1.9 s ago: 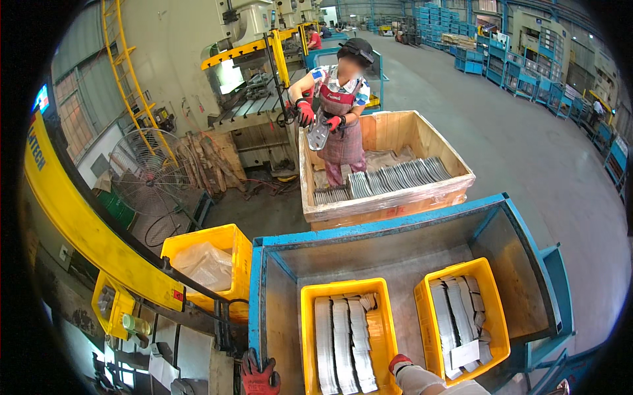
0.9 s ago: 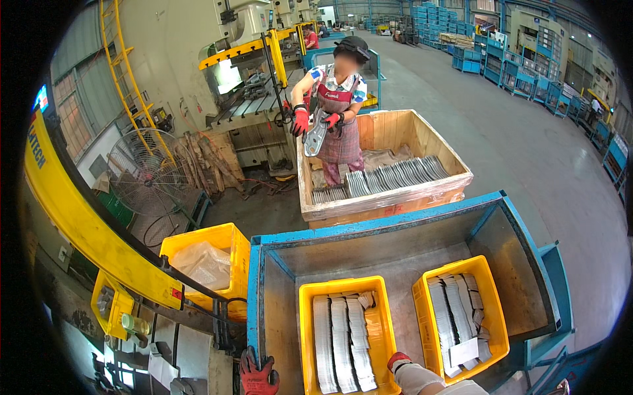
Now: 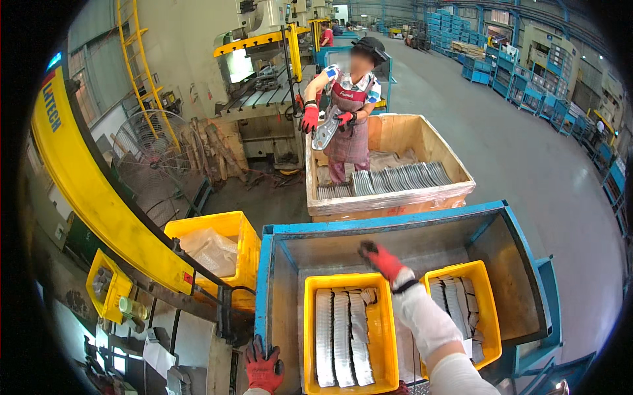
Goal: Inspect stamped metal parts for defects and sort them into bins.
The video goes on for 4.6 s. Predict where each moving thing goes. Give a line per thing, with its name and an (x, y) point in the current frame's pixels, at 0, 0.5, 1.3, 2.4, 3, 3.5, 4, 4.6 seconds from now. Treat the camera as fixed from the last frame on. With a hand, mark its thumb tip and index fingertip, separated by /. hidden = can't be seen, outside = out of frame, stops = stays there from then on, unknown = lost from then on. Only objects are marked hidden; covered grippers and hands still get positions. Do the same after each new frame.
curved silver stamped metal arm with holes: (326, 130) (326, 130) (339, 147) (412, 301) (434, 382) outside outside (453, 391)
left hand: (283, 366)/(279, 351) (282, 365)/(278, 351) (283, 366)/(281, 353) (321, 360)/(311, 341) (370, 383)/(382, 370) (386, 369)/(394, 346) (403, 381)/(410, 360) (413, 370)/(419, 357)
right hand: (362, 254)/(361, 251) (339, 188)/(334, 189) (349, 177)/(344, 175) (395, 340)/(396, 326) (471, 359)/(454, 342) (440, 384)/(443, 374) (449, 385)/(448, 380) (441, 389)/(441, 382)

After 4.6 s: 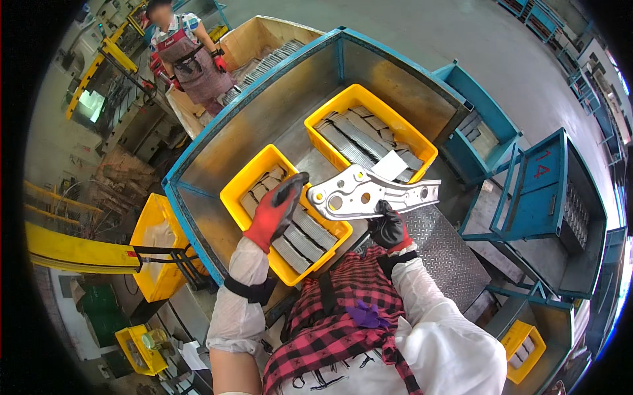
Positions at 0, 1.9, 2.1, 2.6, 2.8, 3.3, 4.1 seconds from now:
curved silver stamped metal arm with holes: (377, 196) (360, 196) (359, 196) (360, 199) (361, 200) (368, 193) (393, 161)
left hand: (302, 190)/(305, 178) (301, 187)/(307, 195) (302, 194)/(307, 194) (295, 205)/(300, 201) (292, 200)/(303, 199) (276, 210)/(288, 206) (285, 215)/(297, 210)
right hand: (388, 208)/(383, 201) (373, 204)/(367, 199) (373, 202)/(367, 199) (371, 210)/(365, 202) (374, 208)/(367, 203) (379, 205)/(372, 198) (404, 184)/(400, 174)

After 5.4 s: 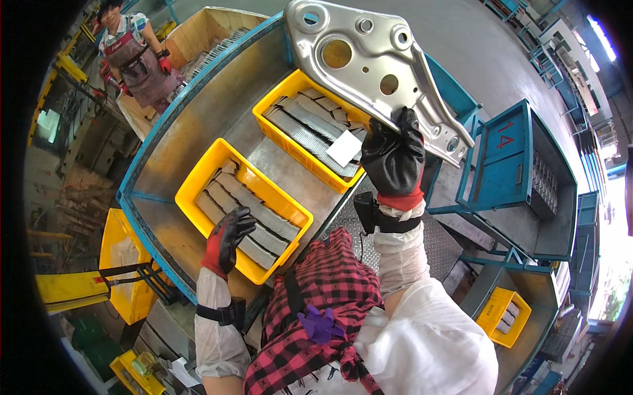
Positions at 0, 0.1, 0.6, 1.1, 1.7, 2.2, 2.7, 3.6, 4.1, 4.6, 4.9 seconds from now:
curved silver stamped metal arm with holes: (401, 95) (399, 95) (393, 101) (387, 101) (376, 106) (370, 107) (366, 107) (329, 120) (303, 120) (281, 135) (261, 138)
left hand: (234, 217)/(245, 211) (234, 218)/(245, 212) (233, 217)/(245, 210) (232, 217)/(245, 212) (233, 219)/(246, 213) (230, 218)/(244, 214) (229, 219)/(242, 213) (204, 166)/(193, 119) (208, 164)/(195, 114) (192, 198)/(171, 155) (183, 205)/(164, 167)
right hand: (411, 123)/(408, 111) (409, 126)/(406, 113) (402, 133)/(400, 118) (401, 137)/(398, 118) (399, 139)/(394, 120) (394, 135)/(386, 121) (390, 138)/(380, 121) (356, 138)/(344, 126) (332, 142)/(321, 129) (298, 150)/(289, 143) (285, 148)/(273, 143)

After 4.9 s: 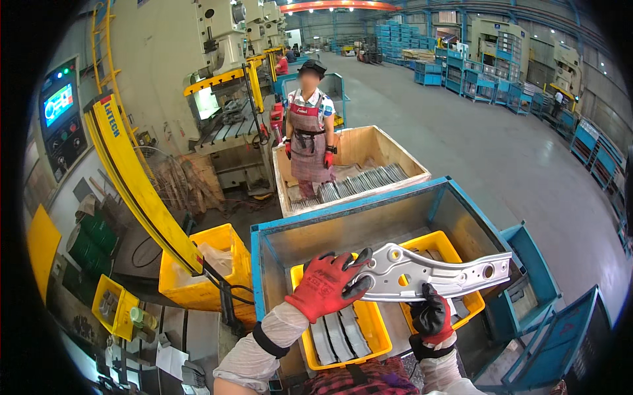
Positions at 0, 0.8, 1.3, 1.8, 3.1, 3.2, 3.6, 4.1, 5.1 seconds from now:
curved silver stamped metal arm with holes: (418, 277) (391, 280) (355, 286) (349, 288) (360, 283) (366, 284) (371, 285) (369, 289) (351, 296)
left hand: (364, 290)/(366, 260) (337, 303)/(335, 273) (296, 316)/(302, 307) (308, 332)/(312, 324) (290, 295)/(292, 276) (290, 299)/(290, 279) (315, 303)/(319, 283) (326, 306)/(325, 283) (309, 320)/(316, 317)
right hand: (430, 291)/(423, 284) (397, 297)/(393, 287) (365, 304)/(361, 293) (360, 298)/(352, 292) (368, 298)/(368, 284) (376, 294)/(372, 285) (386, 290)/(378, 287) (381, 294)/(379, 288) (363, 306)/(360, 297)

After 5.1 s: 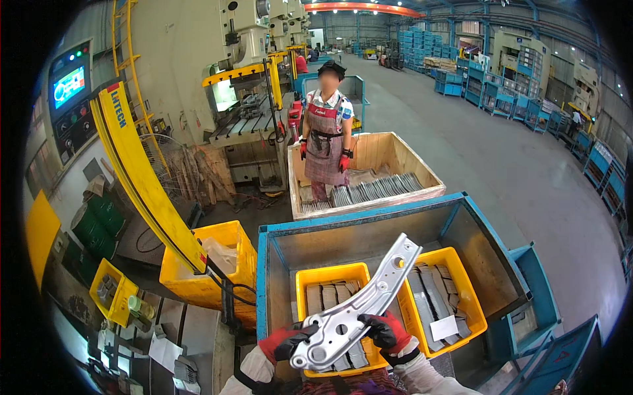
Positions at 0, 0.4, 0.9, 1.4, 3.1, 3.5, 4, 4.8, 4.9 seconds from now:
curved silver stamped metal arm with holes: (357, 311) (353, 305) (332, 272) (333, 250) (316, 191) (304, 122) stops
left hand: (311, 330)/(319, 327) (311, 327)/(318, 325) (313, 304)/(318, 298) (282, 326)/(268, 306) (276, 334)/(264, 318) (280, 333)/(267, 316) stops
right hand: (367, 322)/(365, 311) (364, 309)/(355, 306) (334, 336)/(329, 327) (351, 291)/(344, 287) (321, 210)/(319, 213) (332, 231)/(331, 229) (349, 349)/(348, 351) (361, 362)/(364, 363) (366, 366)/(365, 364)

